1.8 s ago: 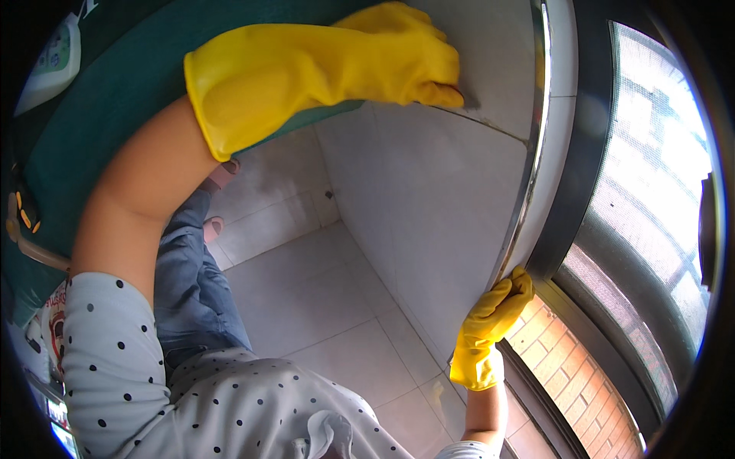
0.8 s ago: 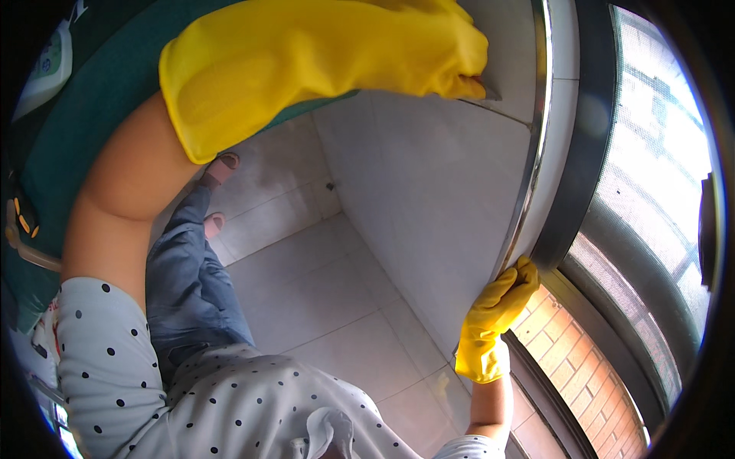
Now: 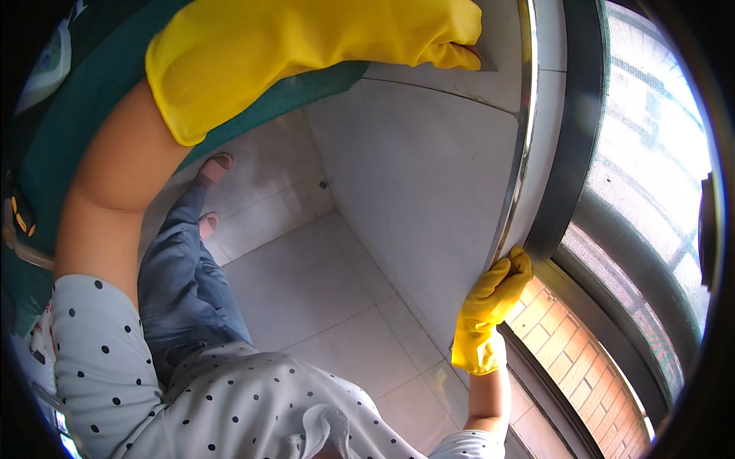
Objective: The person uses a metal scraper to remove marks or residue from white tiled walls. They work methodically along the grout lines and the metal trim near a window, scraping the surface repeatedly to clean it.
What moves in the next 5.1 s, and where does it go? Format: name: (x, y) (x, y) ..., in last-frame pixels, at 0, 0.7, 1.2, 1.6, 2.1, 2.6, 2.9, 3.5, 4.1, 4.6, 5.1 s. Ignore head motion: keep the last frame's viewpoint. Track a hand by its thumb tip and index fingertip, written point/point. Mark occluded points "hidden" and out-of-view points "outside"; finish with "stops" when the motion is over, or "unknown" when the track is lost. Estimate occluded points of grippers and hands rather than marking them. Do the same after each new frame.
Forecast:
metal scraper with red handle: (482, 56) (487, 96) (492, 98) (500, 77) (501, 99) (481, 89) (476, 90) (480, 92) (479, 78) (476, 96) (478, 101)
left hand: (448, 63)/(427, 44) (466, 88)/(446, 66) (479, 97)/(455, 71) (479, 92)/(452, 66) (373, 93)/(355, 74) (440, 75)/(417, 52) (398, 81)/(377, 61) (459, 79)/(437, 56) (465, 83)/(446, 61) (462, 97)/(446, 75) (463, 101)/(445, 77)

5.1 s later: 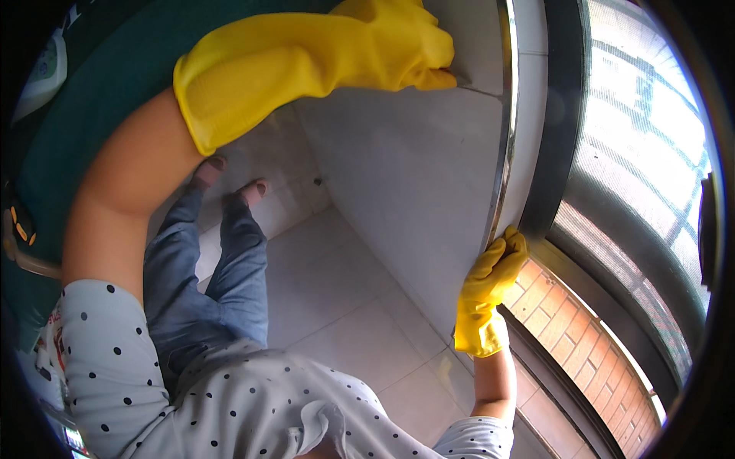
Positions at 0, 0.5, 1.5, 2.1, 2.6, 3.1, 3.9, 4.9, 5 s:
metal scraper with red handle: (458, 76) (458, 72) (452, 76) (427, 58) (429, 46) (420, 83) (425, 78) (423, 73) (439, 71)
left hand: (443, 76)/(424, 54) (443, 77)/(422, 61) (434, 82)/(426, 64) (419, 70)/(399, 61) (419, 66)/(407, 57) (430, 102)/(422, 100) (421, 84)/(417, 114) (427, 76)/(419, 108) (435, 76)/(425, 108)

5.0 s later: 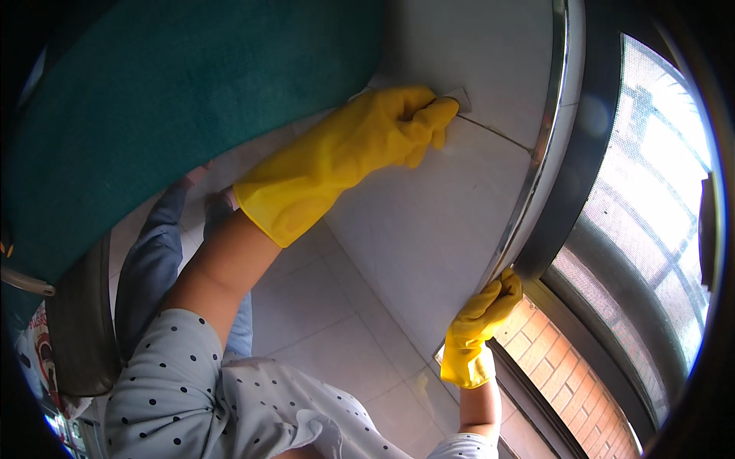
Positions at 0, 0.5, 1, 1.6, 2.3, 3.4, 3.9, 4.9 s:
metal scraper with red handle: (456, 101) (446, 107) (444, 106) (450, 109) (436, 141) (460, 103) (459, 103) (443, 105)
left hand: (452, 107)/(435, 138) (448, 115)/(433, 144) (446, 113)/(432, 142) (447, 123)/(434, 139) (435, 147)/(427, 127) (448, 119)/(438, 140) (452, 114)/(436, 143) (416, 133)/(429, 109)

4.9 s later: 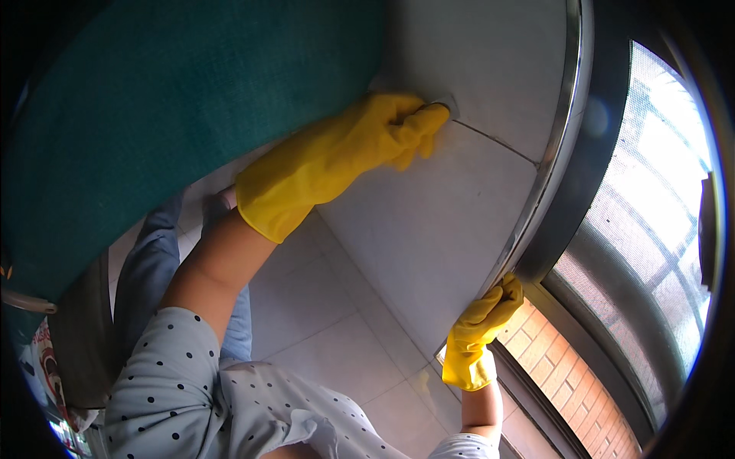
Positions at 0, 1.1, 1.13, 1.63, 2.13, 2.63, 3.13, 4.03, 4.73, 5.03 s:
metal scraper with red handle: (446, 106) (464, 119) (464, 118) (488, 123) (473, 103) (490, 116) (491, 126) (497, 123) (496, 117) (494, 103)
left hand: (417, 135)/(431, 109) (454, 131)/(442, 132) (454, 131)/(441, 131) (447, 143)/(477, 123) (452, 118)/(456, 96) (465, 90)/(467, 78) (470, 106)/(471, 93) (474, 106)/(475, 94) (474, 112)/(474, 101) (473, 115)/(472, 104)

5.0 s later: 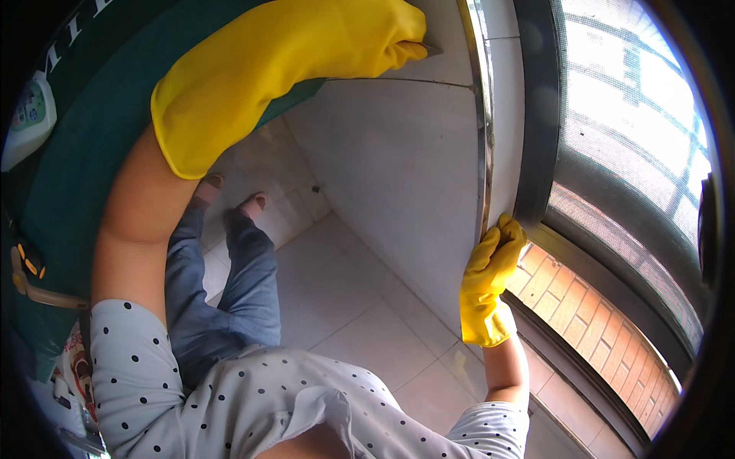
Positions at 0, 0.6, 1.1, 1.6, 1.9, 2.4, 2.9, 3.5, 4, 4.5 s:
metal scraper with red handle: (430, 49) (430, 72) (420, 59) (424, 50) (434, 73) (393, 54) (409, 69) (402, 63) (363, 108) (401, 104)
left hand: (412, 65)/(412, 57) (413, 66)/(411, 57) (407, 69)/(405, 61) (411, 68)/(408, 59) (407, 66)/(403, 58) (384, 67)/(381, 58) (388, 67)/(383, 59) (389, 69)/(382, 59) (376, 117)/(373, 126) (378, 108)/(403, 131)

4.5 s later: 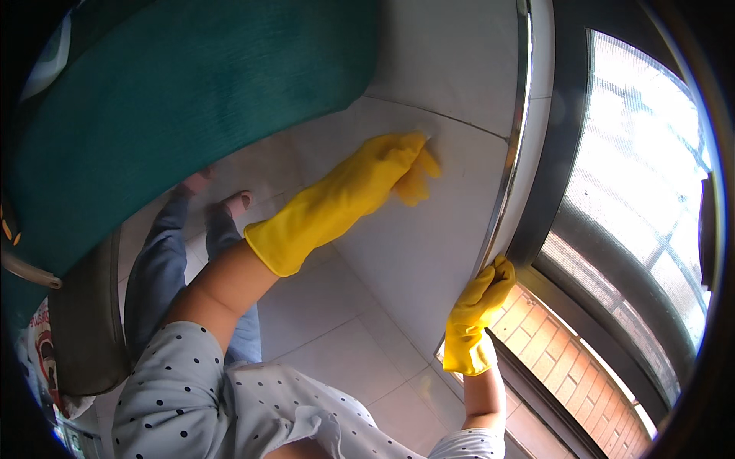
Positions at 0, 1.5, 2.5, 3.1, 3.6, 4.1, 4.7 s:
metal scraper with red handle: (424, 134) (451, 150) (466, 129) (447, 121) (443, 127) (446, 127) (455, 136)
left hand: (402, 134)/(419, 160) (435, 136)/(477, 159) (449, 136)/(483, 161) (437, 130)/(472, 154) (432, 137)/(467, 162) (437, 143)/(468, 152) (449, 154)/(480, 163)
right hand: (488, 270)/(498, 261) (488, 270)/(497, 262) (451, 195)/(473, 167) (435, 186)/(462, 168) (436, 188)/(460, 180) (442, 190)/(460, 190) (457, 193)/(465, 202)

